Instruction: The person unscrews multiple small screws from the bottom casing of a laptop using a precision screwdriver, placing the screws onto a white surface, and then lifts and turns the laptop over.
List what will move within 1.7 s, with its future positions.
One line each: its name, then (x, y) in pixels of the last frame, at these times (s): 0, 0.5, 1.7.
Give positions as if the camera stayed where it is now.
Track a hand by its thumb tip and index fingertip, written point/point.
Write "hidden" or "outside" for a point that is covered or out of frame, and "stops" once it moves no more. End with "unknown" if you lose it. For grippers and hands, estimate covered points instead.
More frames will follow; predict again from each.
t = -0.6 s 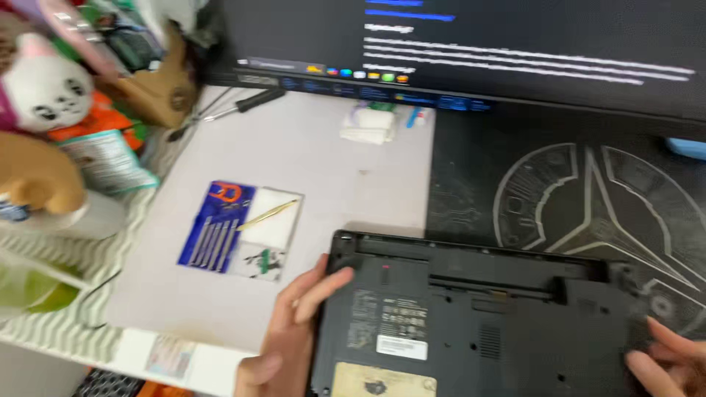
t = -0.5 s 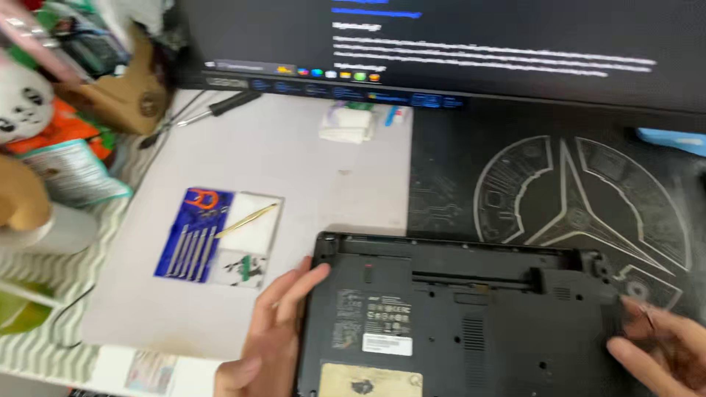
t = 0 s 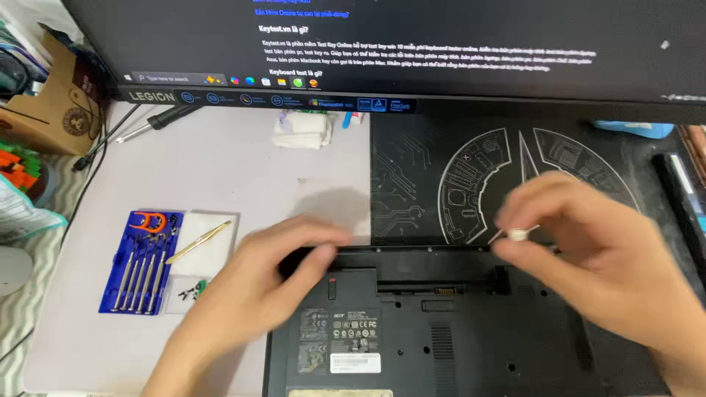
small precision screwdriver: (515, 235) (342, 207) hidden
left hand: (328, 250)/(351, 245) (328, 226)/(345, 239) (292, 249)/(315, 244)
right hand: (509, 249)/(510, 239) (338, 218)/(326, 214) (297, 236)/(267, 219)

